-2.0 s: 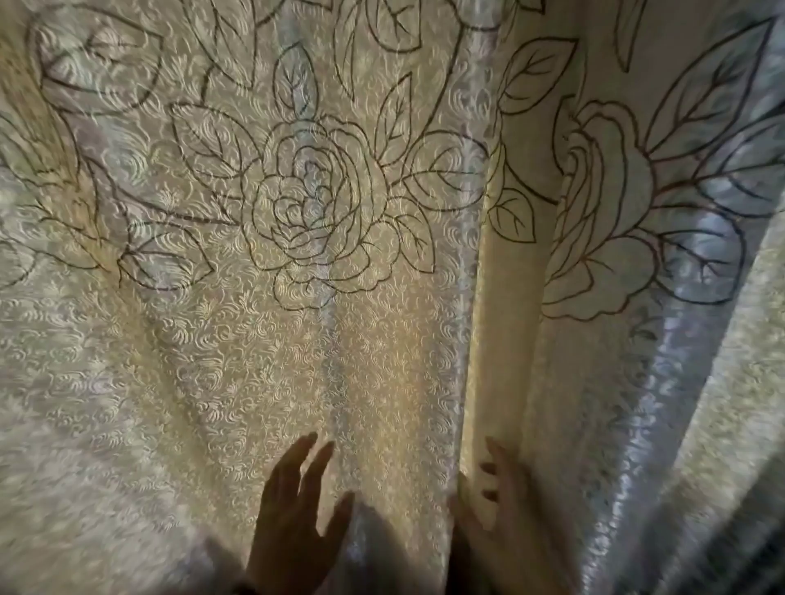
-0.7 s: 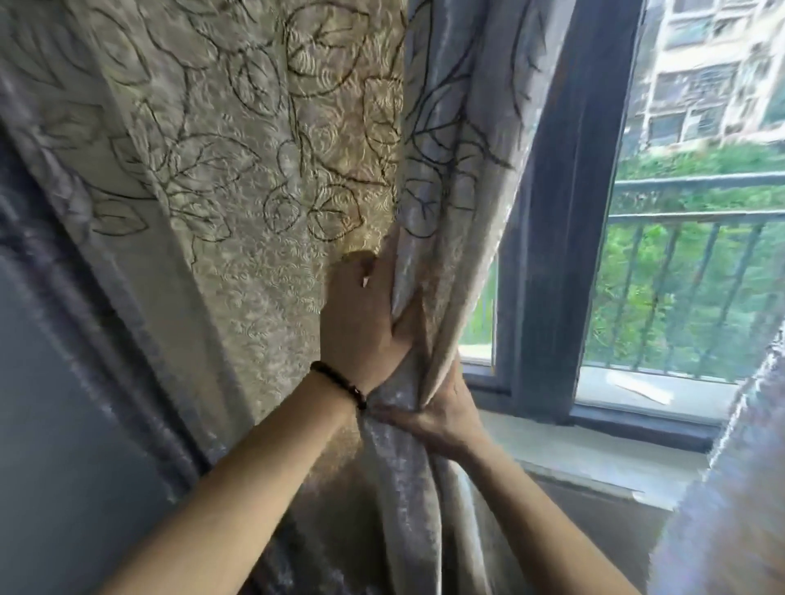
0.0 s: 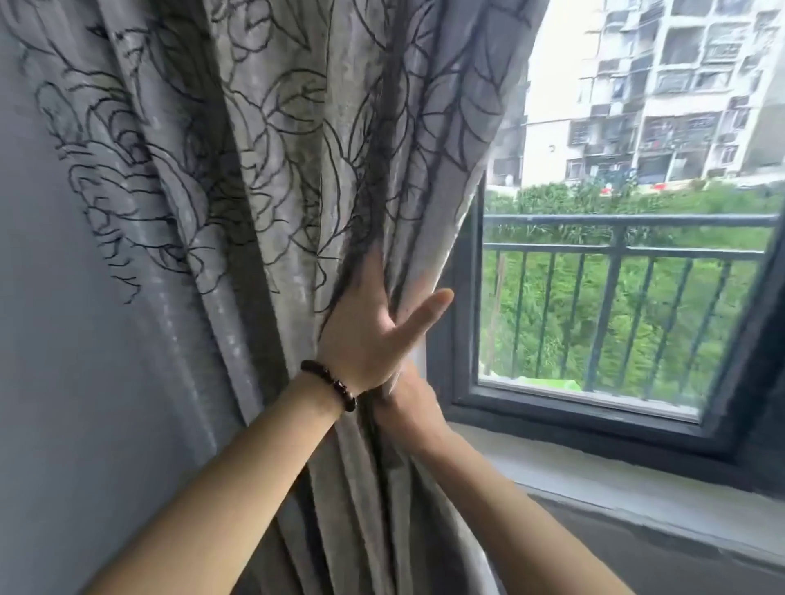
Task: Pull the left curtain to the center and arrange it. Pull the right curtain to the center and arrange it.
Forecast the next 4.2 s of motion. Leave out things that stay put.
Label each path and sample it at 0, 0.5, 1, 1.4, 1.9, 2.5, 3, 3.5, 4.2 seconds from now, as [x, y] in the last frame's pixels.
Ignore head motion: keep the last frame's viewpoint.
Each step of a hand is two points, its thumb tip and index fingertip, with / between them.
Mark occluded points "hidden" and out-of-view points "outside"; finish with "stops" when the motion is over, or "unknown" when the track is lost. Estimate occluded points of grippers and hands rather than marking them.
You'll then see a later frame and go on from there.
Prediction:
silver floral curtain: [313, 258] [209, 237] [200, 200] [164, 184] [104, 190] [114, 192] [138, 221] [207, 308] [494, 379]
left hand: [444, 290]/[394, 227] [243, 243]/[228, 260] [261, 249]/[246, 223] [174, 223]/[167, 201] [100, 250]/[89, 209] [122, 267]/[111, 222] [145, 291]/[143, 252] [206, 377]/[210, 355] [744, 400]/[693, 304]
right hand: [374, 384]/[367, 338] [264, 342]/[285, 288] [233, 58]/[310, 7] [155, 38]/outside [63, 97]/[38, 36] [86, 116]/[77, 63] [137, 158]/[162, 146] [278, 378]/[299, 348] outside

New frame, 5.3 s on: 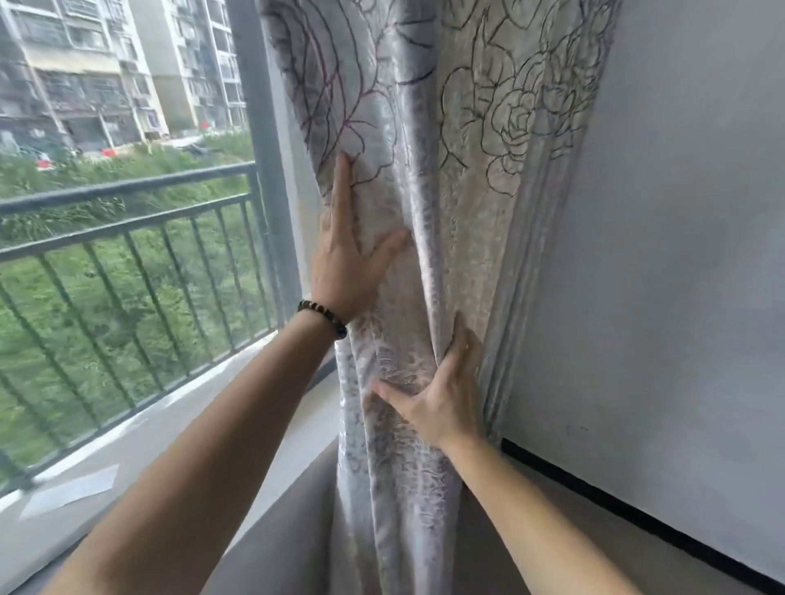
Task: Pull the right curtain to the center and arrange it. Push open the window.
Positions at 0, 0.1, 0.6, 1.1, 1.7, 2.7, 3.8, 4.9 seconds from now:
silver floral curtain: [429, 264] [450, 246] [527, 197] [564, 181] [558, 146] [573, 147] [550, 177] [521, 364]
left hand: [406, 230]/[340, 158] [435, 208]/[381, 142] [498, 160]/[502, 124] [557, 153]/[559, 125] [564, 91]/[542, 90] [581, 92]/[564, 71] [539, 210]/[526, 187] outside
right hand: [371, 384]/[460, 312] [395, 350]/[487, 291] [502, 244]/[516, 228] [565, 209]/[578, 198] [527, 209]/[547, 170] [539, 209]/[560, 181] [554, 263]/[555, 250] [518, 450]/[492, 433]

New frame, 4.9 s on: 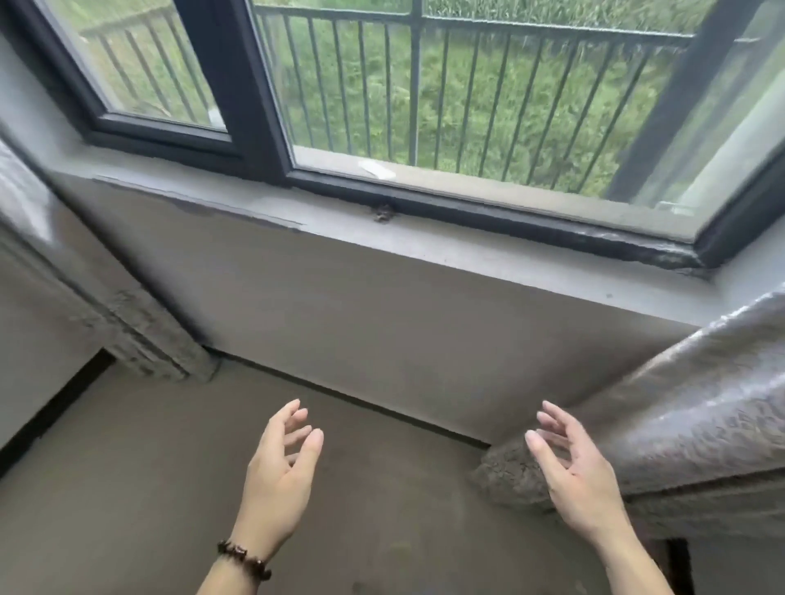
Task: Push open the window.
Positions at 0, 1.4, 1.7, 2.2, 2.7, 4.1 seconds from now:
dark-framed window sash with handle: [141, 61] [141, 61] [141, 61] outside outside outside
left hand: [316, 434]/[304, 401] [113, 69]/[116, 49] [139, 23]/outside [168, 44]/outside [167, 47]/outside [212, 29]/outside
right hand: [530, 441]/[537, 407] [183, 54]/[188, 32] outside outside outside outside

